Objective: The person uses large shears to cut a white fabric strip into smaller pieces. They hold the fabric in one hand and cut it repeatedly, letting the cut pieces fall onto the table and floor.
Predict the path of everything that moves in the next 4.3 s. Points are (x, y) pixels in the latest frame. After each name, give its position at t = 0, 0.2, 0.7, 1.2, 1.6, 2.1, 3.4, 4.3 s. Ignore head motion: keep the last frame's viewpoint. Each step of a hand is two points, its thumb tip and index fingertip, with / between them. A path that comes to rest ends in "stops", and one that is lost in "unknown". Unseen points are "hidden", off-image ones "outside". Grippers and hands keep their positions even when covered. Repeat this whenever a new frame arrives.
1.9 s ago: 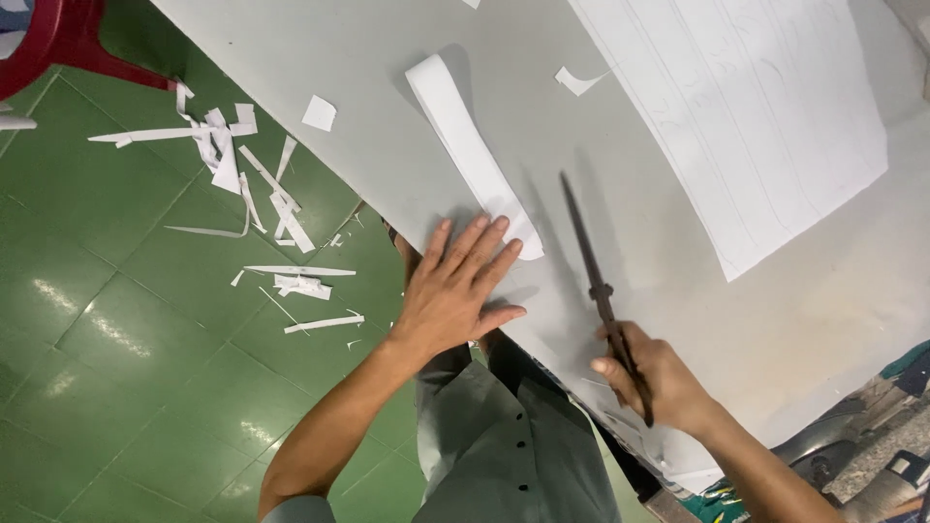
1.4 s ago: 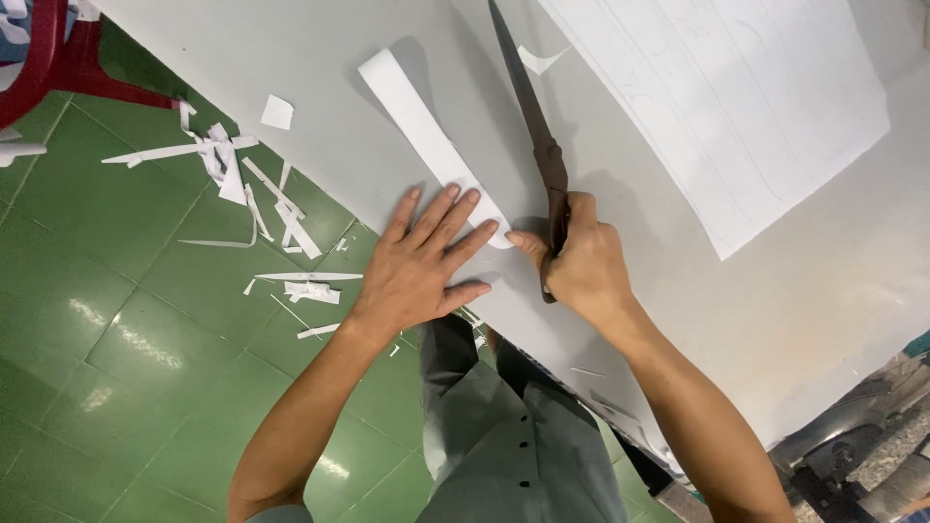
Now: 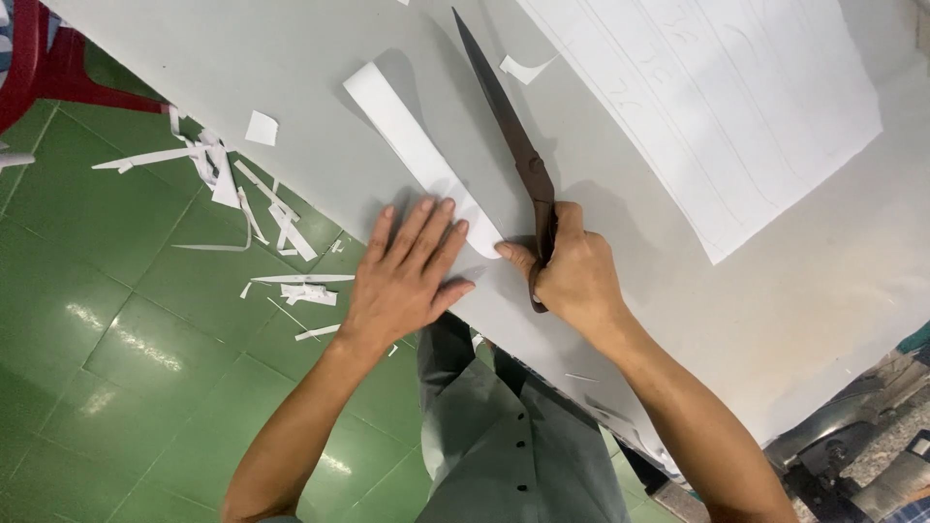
large dark metal shears: (530, 166) (529, 170) (536, 180) (568, 251) (567, 270) (586, 366) (556, 342) (563, 338)
left hand: (478, 282)/(471, 221) (496, 315)/(494, 252) (494, 310)/(493, 249) (486, 307)/(486, 247) (491, 305)/(491, 250) stops
right hand: (506, 245)/(550, 226) (502, 247)/(546, 227) (522, 253)/(547, 238) (534, 308)/(564, 298) (548, 337)/(562, 322) (605, 439)/(589, 420) (566, 415)/(560, 388) (581, 405)/(570, 391)

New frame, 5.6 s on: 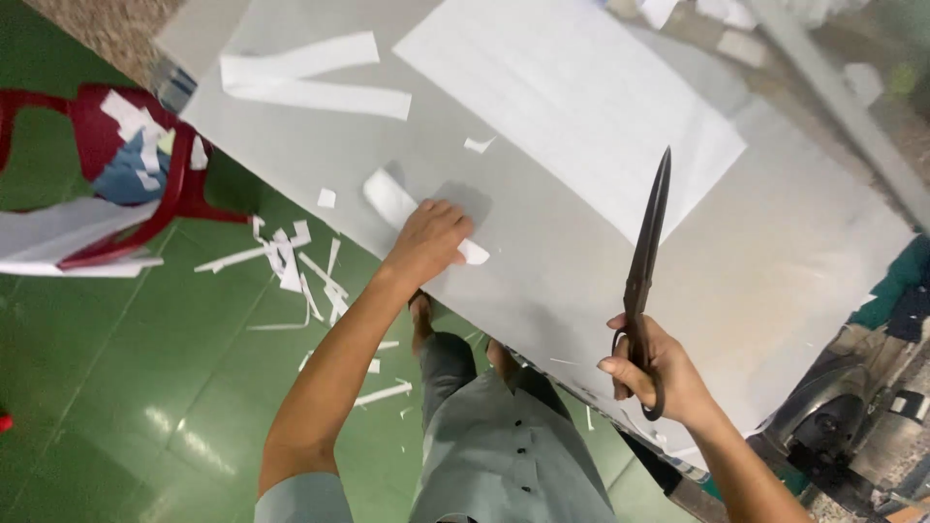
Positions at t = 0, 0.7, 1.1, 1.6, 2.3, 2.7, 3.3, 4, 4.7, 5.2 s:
large dark metal shears: (638, 288) (627, 182) (622, 175) (725, 218) (537, 302) (524, 293) stops
folded white fabric strip: (408, 212) (399, 201) (493, 273) (431, 323) (429, 234) (392, 238) (411, 227) (418, 218) (415, 222) (413, 227)
left hand: (462, 257)/(460, 236) (466, 246)/(482, 247) (526, 380)/(588, 339) (560, 324)/(588, 320) (489, 223)/(506, 180) (463, 224)/(472, 204) (466, 219)/(466, 203) (470, 207)/(463, 193) (471, 208)/(469, 201) (470, 215)/(470, 205)
right hand: (606, 366)/(608, 327) (510, 290)/(560, 243) (517, 292)/(554, 258) (579, 323)/(631, 283) (543, 405)/(510, 342) (502, 395)/(506, 349) (502, 398)/(508, 335) stops

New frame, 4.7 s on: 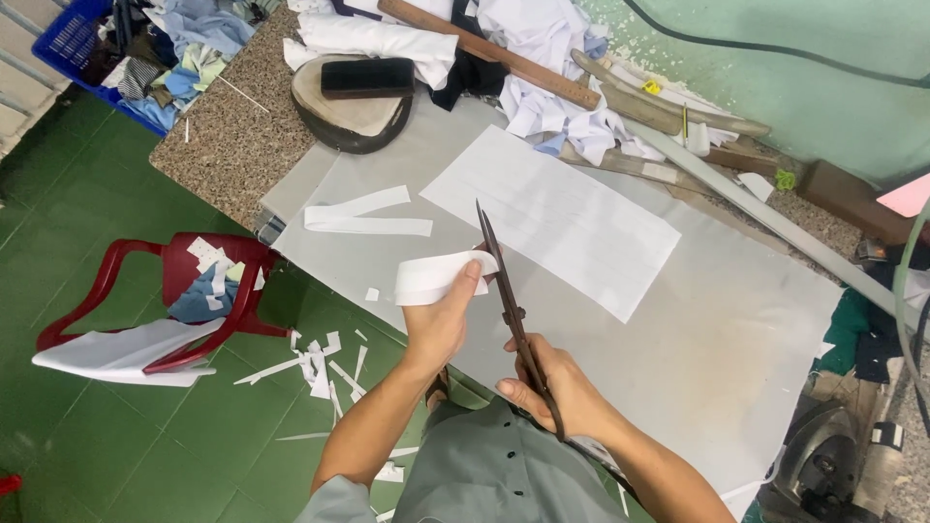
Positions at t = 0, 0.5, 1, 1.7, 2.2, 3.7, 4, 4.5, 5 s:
large dark metal shears: (513, 317) (513, 319) (513, 318) (514, 320) (514, 319) (521, 321) (525, 322) (528, 325) (532, 326)
left hand: (472, 266)/(471, 262) (472, 269)/(472, 264) (472, 269)/(473, 267) (471, 270)/(475, 266) (471, 271)/(473, 269) (492, 268)/(481, 259) (488, 273)/(477, 267) (486, 279)/(477, 272) (482, 281)/(476, 277)
right hand: (500, 383)/(506, 353) (503, 388)/(506, 355) (501, 386)/(505, 355) (503, 386)/(508, 361) (504, 385)/(510, 361) (518, 384)/(524, 364) (522, 385)/(528, 364) (529, 386)/(535, 366) (535, 383)/(539, 365)

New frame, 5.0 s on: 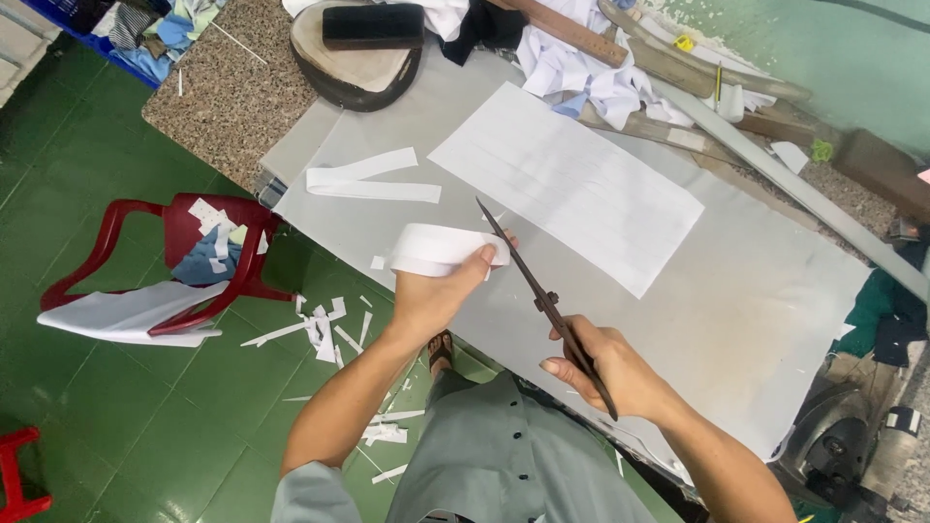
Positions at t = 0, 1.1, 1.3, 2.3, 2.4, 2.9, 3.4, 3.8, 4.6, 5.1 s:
large dark metal shears: (546, 302) (553, 304) (555, 304) (552, 309) (552, 309) (552, 311) (628, 310) (661, 376) (593, 392) (592, 357)
folded white fabric strip: (443, 248) (447, 244) (448, 242) (446, 242) (446, 243) (445, 245) (504, 232) (549, 252) (487, 286) (479, 277)
left hand: (496, 255)/(489, 249) (511, 255)/(499, 249) (512, 254)/(507, 251) (492, 259)/(490, 253) (492, 260)/(492, 251) (494, 261)/(490, 254) (539, 241)/(535, 244) (576, 263)/(569, 264) (531, 347)/(517, 315) (522, 328)/(516, 293)
right hand: (547, 362)/(552, 343) (562, 361)/(565, 343) (563, 363)/(566, 344) (561, 375)/(562, 351) (560, 376)/(563, 351) (561, 373)/(564, 350) (600, 345)/(624, 343) (633, 405)/(657, 405) (603, 437)/(603, 430) (575, 403)/(584, 390)

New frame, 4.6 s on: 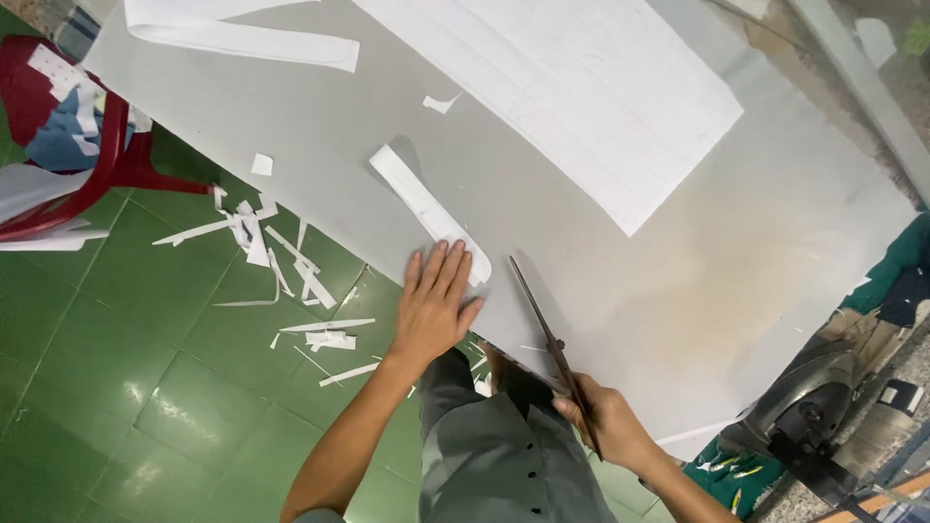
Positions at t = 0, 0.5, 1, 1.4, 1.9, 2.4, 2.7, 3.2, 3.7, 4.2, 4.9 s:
large dark metal shears: (555, 346) (560, 310) (610, 235) (720, 201) (807, 267) (587, 318) (816, 271) (766, 243) (539, 319) (542, 333) (548, 324)
folded white fabric strip: (429, 211) (420, 194) (479, 279) (504, 299) (508, 353) (414, 360) (500, 355) (480, 303) (398, 248) (414, 205) (434, 187)
left hand: (483, 296)/(468, 253) (475, 265)/(469, 221) (489, 322)/(488, 292) (491, 351)/(556, 354) (601, 402)/(599, 388) (502, 378)/(536, 327) (591, 401)/(609, 379) (558, 340)/(556, 346) (477, 262)/(494, 267) (476, 236)/(477, 217) (497, 220)/(500, 207)
right hand: (560, 402)/(560, 389) (532, 367)/(544, 348) (513, 311)/(555, 286) (567, 320)/(612, 285) (600, 387)/(659, 343) (552, 445)/(548, 364) (591, 381)/(658, 335) (582, 352)/(637, 311) (541, 434)/(517, 355) (534, 451)/(533, 389) (527, 442)/(528, 370)

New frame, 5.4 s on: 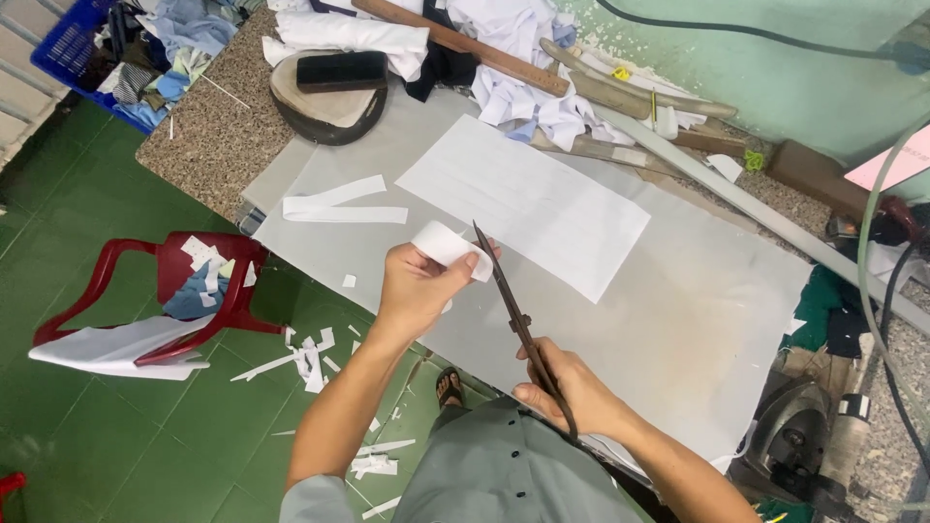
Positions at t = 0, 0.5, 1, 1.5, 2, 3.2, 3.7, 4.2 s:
left hand: (476, 257)/(484, 257) (473, 258)/(480, 260) (472, 259)/(481, 261) (473, 262)/(478, 261) (472, 263)/(476, 267) (477, 276)/(477, 261) (475, 276)/(476, 263) (490, 267)/(489, 252)
right hand: (515, 391)/(518, 362) (516, 388)/(519, 362) (520, 392)/(520, 361) (520, 388)/(522, 363) (522, 391)/(526, 367) (535, 397)/(537, 372) (534, 395)/(537, 373) (542, 387)/(543, 366)

